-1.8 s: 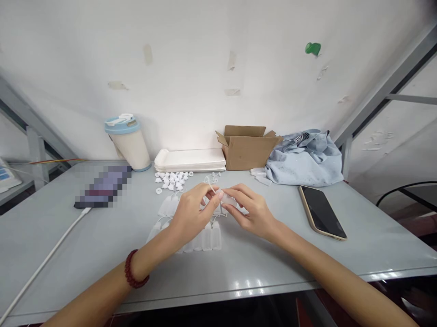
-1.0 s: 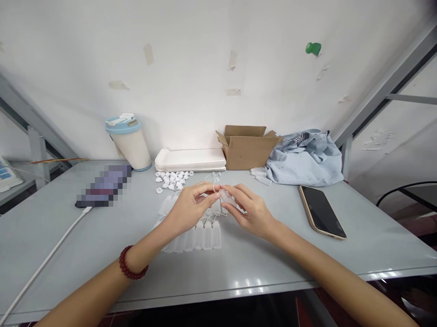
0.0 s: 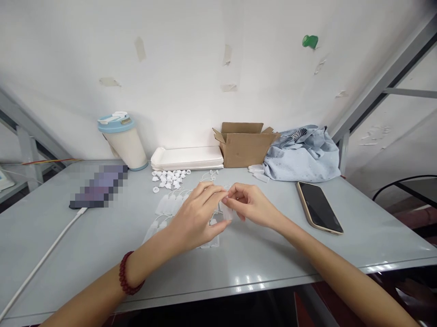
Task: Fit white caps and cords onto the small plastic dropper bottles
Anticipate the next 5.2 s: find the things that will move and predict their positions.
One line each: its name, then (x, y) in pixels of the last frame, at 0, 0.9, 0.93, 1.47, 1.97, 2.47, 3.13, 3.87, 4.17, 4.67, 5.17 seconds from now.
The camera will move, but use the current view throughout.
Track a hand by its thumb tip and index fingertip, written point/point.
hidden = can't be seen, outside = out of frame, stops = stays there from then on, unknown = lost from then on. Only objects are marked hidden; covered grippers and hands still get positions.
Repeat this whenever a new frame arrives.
small translucent dropper bottle: (226, 209) (224, 233) stops
small translucent dropper bottle: hidden hidden hidden hidden (254, 171) (257, 175) (239, 181) (226, 194) stops
thin white plastic cord: hidden hidden hidden hidden hidden (214, 172) (203, 171) (208, 176) (209, 176) (214, 180) (216, 176)
left hand: (227, 217)/(232, 199) (225, 247)/(226, 235) (225, 247)/(225, 235) (225, 250)/(223, 234) (203, 188)/(206, 189) (211, 179)/(212, 185) (201, 173)/(200, 173) (216, 192)/(227, 192) (217, 192)/(223, 190) (222, 191)/(223, 194) (228, 203)/(229, 187)
right hand: (224, 203)/(228, 204) (239, 230)/(238, 236) (238, 231)/(237, 236) (232, 235)/(230, 234) (254, 178)/(250, 179) (261, 179)/(257, 176) (237, 184)/(236, 179) (222, 199)/(222, 193) (222, 199)/(221, 188) (224, 197)/(220, 191) (228, 190)/(220, 191)

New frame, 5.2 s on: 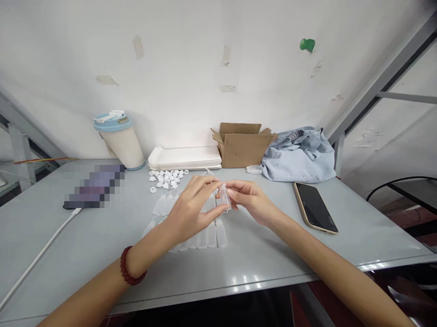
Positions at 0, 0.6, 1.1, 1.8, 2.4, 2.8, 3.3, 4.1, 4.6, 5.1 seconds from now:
small translucent dropper bottle: (224, 197) (224, 198) (224, 200) (234, 238) (233, 235) stops
small translucent dropper bottle: hidden hidden hidden (255, 171) (255, 171) (255, 171) (252, 171) (221, 193) (220, 198) (222, 197)
thin white plastic cord: (214, 176) (218, 173) (224, 173) hidden hidden hidden (223, 214) (223, 214) hidden hidden
left hand: (225, 203)/(227, 187) (219, 203)/(231, 186) (225, 207)/(229, 191) (238, 255)/(236, 235) (233, 244)/(230, 232) (234, 242)/(230, 225) (200, 178)/(203, 179) (206, 188)/(207, 187) (210, 195)/(214, 196) (213, 195)/(222, 195)
right hand: (226, 191)/(218, 192) (225, 192)/(217, 184) (224, 196)/(219, 196) (243, 228)/(244, 233) (241, 232)/(237, 234) (234, 208)/(238, 214) (255, 176)/(247, 169) (223, 197)/(217, 186) (220, 202)/(213, 195) (221, 200)/(215, 191)

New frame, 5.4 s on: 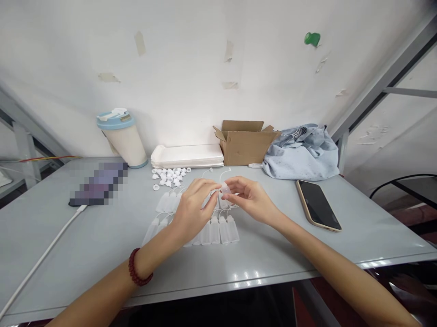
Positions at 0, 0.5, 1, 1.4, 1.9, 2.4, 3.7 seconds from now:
small translucent dropper bottle: (226, 191) (226, 196) (236, 216) (245, 235) (242, 231) (241, 229) (237, 228)
thin white plastic cord: (223, 174) (224, 173) (231, 189) hidden hidden hidden (234, 210)
left hand: (215, 192)/(225, 188) (234, 212)/(231, 189) (241, 225)/(239, 204) (251, 250)/(251, 225) (245, 243)/(243, 225) (246, 243)/(242, 220) (218, 170)/(213, 174)
right hand: (224, 196)/(223, 186) (223, 195)/(227, 192) (235, 204)/(234, 210) (251, 223)/(250, 233) (246, 221)/(246, 229) (245, 212)/(247, 219) (254, 173)/(249, 170)

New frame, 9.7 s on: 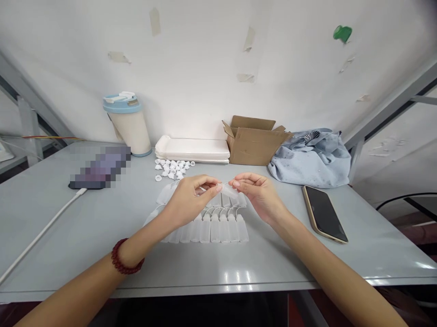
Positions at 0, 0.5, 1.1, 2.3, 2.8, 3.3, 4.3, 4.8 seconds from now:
small translucent dropper bottle: (231, 193) (233, 196) (234, 198) (232, 201) (232, 194) (238, 182) (224, 197) (227, 196)
thin white plastic cord: (217, 186) (216, 190) (212, 194) (213, 193) (219, 187) (221, 171) (214, 193) (219, 200)
small white nozzle cap: hidden hidden hidden hidden (161, 179) (158, 176) (209, 180) (216, 187)
left hand: (222, 187)/(223, 188) (222, 191)/(227, 186) (224, 195)/(235, 184) (222, 194)/(230, 184) (225, 186)/(228, 183) (164, 172)/(161, 168) (214, 180)/(211, 174) (221, 187)/(217, 185)
right hand: (235, 183)/(236, 180) (235, 185)/(237, 183) (237, 186)/(239, 185) (240, 184)/(240, 179) (228, 196)/(224, 182) (238, 183)/(233, 175) (222, 200)/(217, 191) (225, 194)/(224, 189)

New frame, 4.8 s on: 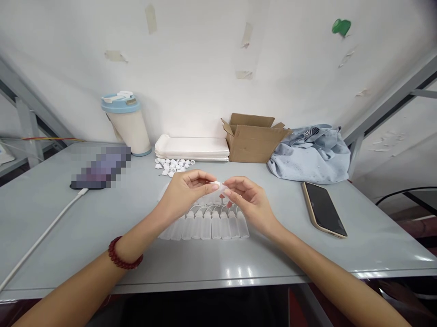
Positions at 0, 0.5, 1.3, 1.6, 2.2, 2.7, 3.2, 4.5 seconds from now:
small translucent dropper bottle: (227, 193) (227, 196) (229, 194) (229, 192) (233, 196) stops
thin white plastic cord: (219, 197) (218, 199) hidden hidden (223, 206) (221, 207) (211, 191) (211, 197)
small white nozzle cap: (216, 184) (217, 188) (220, 188) (217, 186) (222, 193) (221, 193) (224, 195) (224, 196)
left hand: (221, 185)/(217, 183) (220, 187)/(216, 187) (220, 184)/(219, 183) (220, 184)/(219, 182) (224, 192)/(221, 191) (224, 195)/(225, 191) (226, 197)/(225, 199) (227, 198)/(228, 203)

